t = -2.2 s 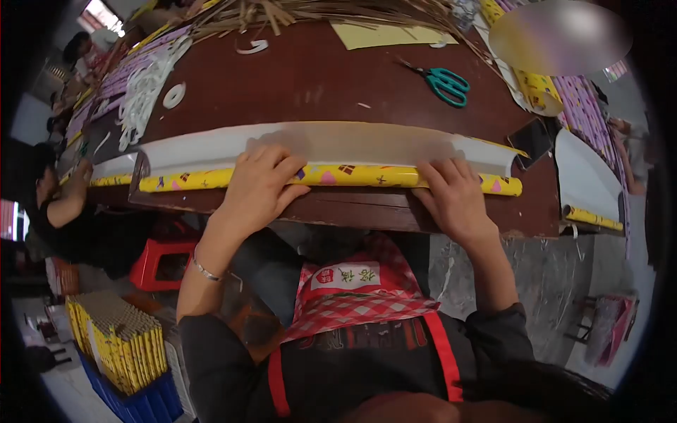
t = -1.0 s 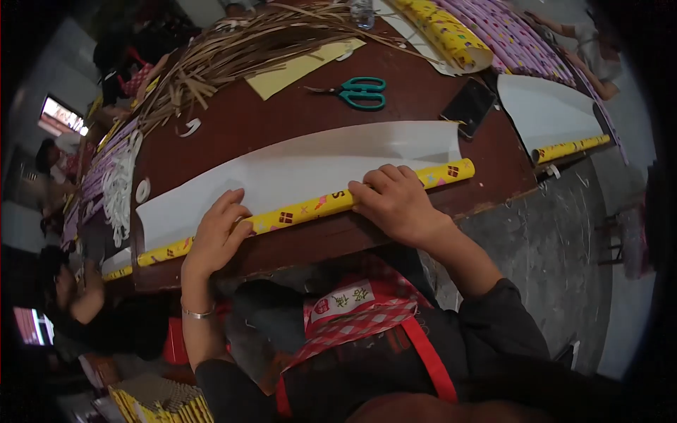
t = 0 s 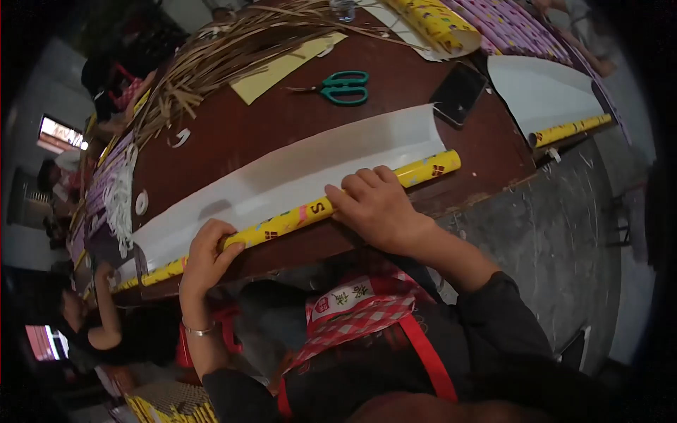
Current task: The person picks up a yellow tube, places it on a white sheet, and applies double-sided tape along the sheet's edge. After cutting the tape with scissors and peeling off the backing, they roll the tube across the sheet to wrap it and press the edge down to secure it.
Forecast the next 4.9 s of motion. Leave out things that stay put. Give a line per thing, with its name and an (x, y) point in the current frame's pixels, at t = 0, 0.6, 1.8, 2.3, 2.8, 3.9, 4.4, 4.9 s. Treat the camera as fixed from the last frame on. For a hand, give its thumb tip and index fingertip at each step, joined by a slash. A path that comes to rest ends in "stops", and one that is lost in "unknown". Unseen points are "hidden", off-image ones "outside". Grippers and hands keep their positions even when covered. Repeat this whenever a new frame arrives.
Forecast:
partly rolled yellow wrapping paper with white back: (284, 219) (322, 208) (338, 195) (340, 195) (339, 196) (244, 197) (229, 226) (250, 221)
black smartphone: (458, 94) (458, 94) (452, 68) (449, 121) (451, 118) (458, 124) stops
left hand: (243, 248)/(232, 235) (330, 223)/(329, 190) (332, 219)/(321, 196) (333, 219)/(321, 197) (333, 222)/(324, 200) (340, 211)/(331, 196) (347, 212)/(335, 195) (227, 246)/(213, 226)
right hand: (343, 212)/(334, 192) (341, 215)/(340, 199) (466, 83)/(459, 68) (476, 134)/(462, 114) (467, 143)/(453, 128) (362, 204)/(349, 185) (358, 205)/(344, 184) (353, 193)/(346, 178)

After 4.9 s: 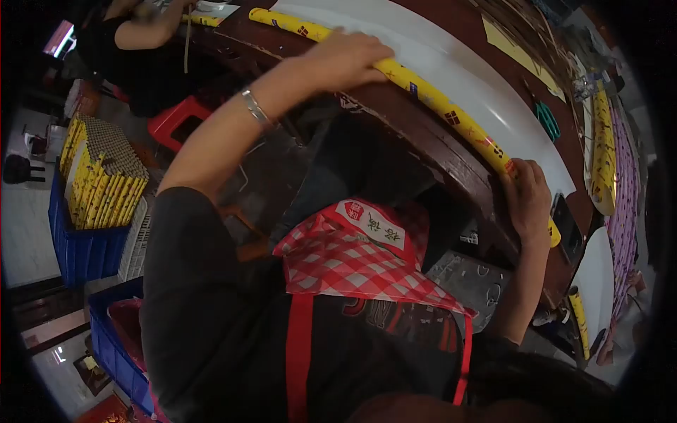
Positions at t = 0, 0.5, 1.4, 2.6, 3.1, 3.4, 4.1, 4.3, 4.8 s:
partly rolled yellow wrapping paper with white back: (428, 91) (411, 78) (358, 58) (376, 80) (402, 91) (424, 104) (481, 148) (484, 154) (480, 146)
white double-sided tape roll: outside outside outside outside outside (506, 46) (537, 131) (535, 130) (533, 120)
left hand: (379, 78)/(388, 54) (324, 51)/(321, 31) (254, 5)/(249, 10) outside outside (500, 51)/(495, 44) (533, 141)/(531, 134) (530, 133)/(529, 128) (532, 128)/(545, 120)
right hand: (506, 175)/(515, 164) (502, 176)/(514, 164) (451, 132)/(455, 107) (449, 137)/(455, 116) (447, 132)/(457, 116) (448, 129)/(457, 119) (448, 129)/(452, 120) (449, 132)/(458, 120) (563, 137)/(565, 129)

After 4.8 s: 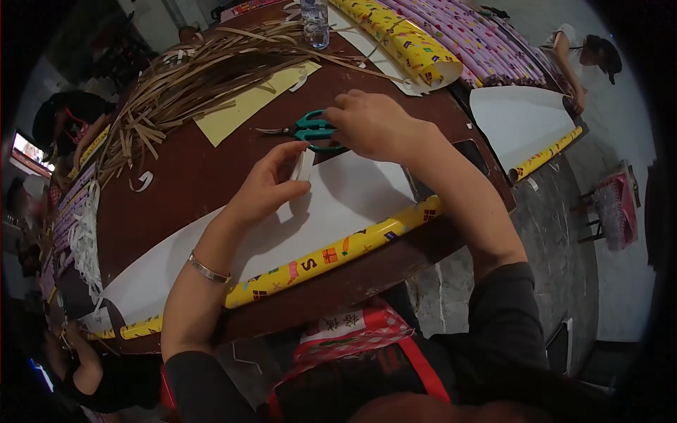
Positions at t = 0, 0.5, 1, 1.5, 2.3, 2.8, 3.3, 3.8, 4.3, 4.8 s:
white double-sided tape roll: (303, 167) (298, 154) (297, 156) (300, 160) (299, 158) (299, 160) (300, 160) (307, 156) (317, 170) (370, 138)
teal-handled scissors: (307, 130) (313, 119) (357, 150) (349, 160) (346, 162) (347, 161) (361, 122) (330, 108) (336, 108) (336, 108)
left hand: (307, 187)/(310, 147) (300, 170)/(303, 144) (297, 166)/(304, 143) (299, 172)/(308, 147) (298, 174)/(305, 148) (301, 174)/(310, 148) (299, 171)/(306, 143) (303, 173)/(313, 146) (318, 187)/(327, 152) (372, 150)/(376, 130)
right hand: (340, 129)/(334, 117) (338, 126)/(324, 109) (367, 186)/(362, 115) (358, 191)/(351, 125) (352, 197)/(349, 133) (357, 199)/(353, 138) (368, 141)/(372, 109) (343, 107)/(341, 91) (381, 201)/(380, 185) (405, 163)/(408, 156)

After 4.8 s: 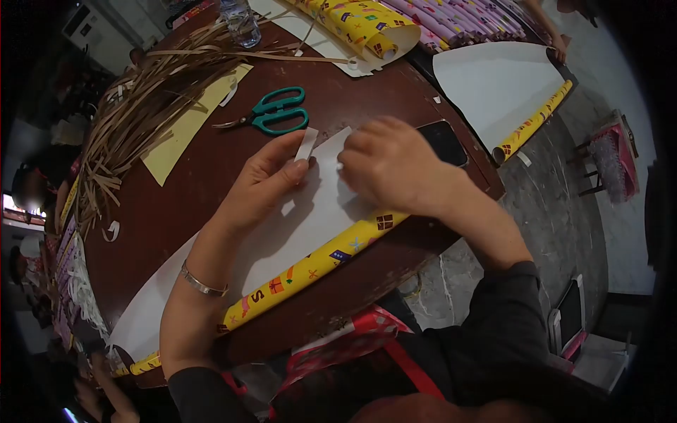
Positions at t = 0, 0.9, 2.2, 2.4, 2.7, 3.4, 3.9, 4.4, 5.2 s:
black smartphone: (436, 146) (393, 169) stops
white double-sided tape roll: (305, 147) (316, 161) (306, 178) (307, 181) (312, 177) (281, 177) (282, 179) (286, 174) (281, 164)
left hand: (303, 167)/(311, 135) (312, 184)/(323, 150) (329, 186)/(313, 163) (323, 196)/(313, 162) (328, 200)/(307, 199) (303, 172)/(297, 159) (295, 179)/(288, 166) (292, 178)/(291, 162) (292, 182)/(304, 162)
right hand: (349, 171)/(352, 162) (396, 147)/(380, 134) (354, 156)/(354, 149) (355, 154)/(357, 146) (356, 149)/(359, 143) (359, 136)/(364, 131) stops

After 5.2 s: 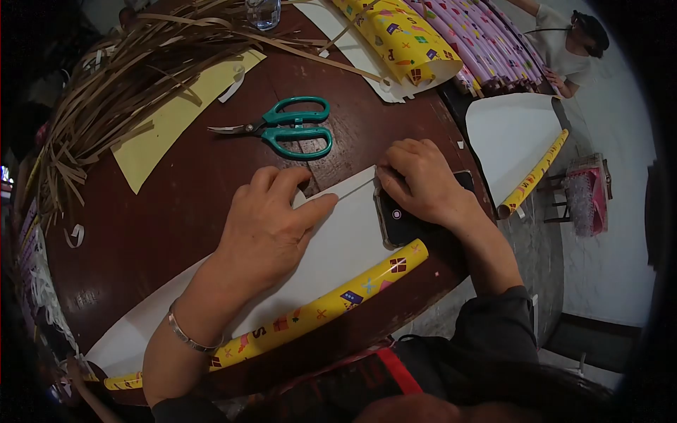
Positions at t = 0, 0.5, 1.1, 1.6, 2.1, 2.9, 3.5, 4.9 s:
left hand: (309, 221)/(329, 203) (309, 217)/(326, 199) (307, 216)/(326, 197) (309, 217)/(329, 198) (308, 217)/(328, 196) (309, 220)/(323, 203) (308, 225)/(309, 213) (310, 221)/(316, 206)

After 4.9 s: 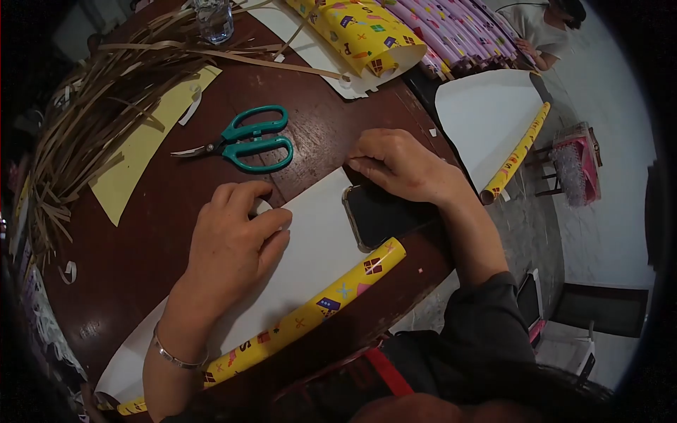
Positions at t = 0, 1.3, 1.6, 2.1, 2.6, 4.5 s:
white double-sided tape roll: (260, 208) (244, 226) (240, 236) (230, 253) (209, 251) (194, 286)
left hand: (278, 234)/(282, 220) (239, 258)/(234, 238) (253, 262)/(226, 243) (249, 270)/(215, 253) (224, 273)/(199, 261) (211, 297)/(183, 299)
right hand: (354, 167)/(355, 162) (307, 240)/(294, 227) (304, 239)/(295, 227) (300, 242)/(294, 228) (304, 241)/(289, 226) (298, 242)/(277, 221)

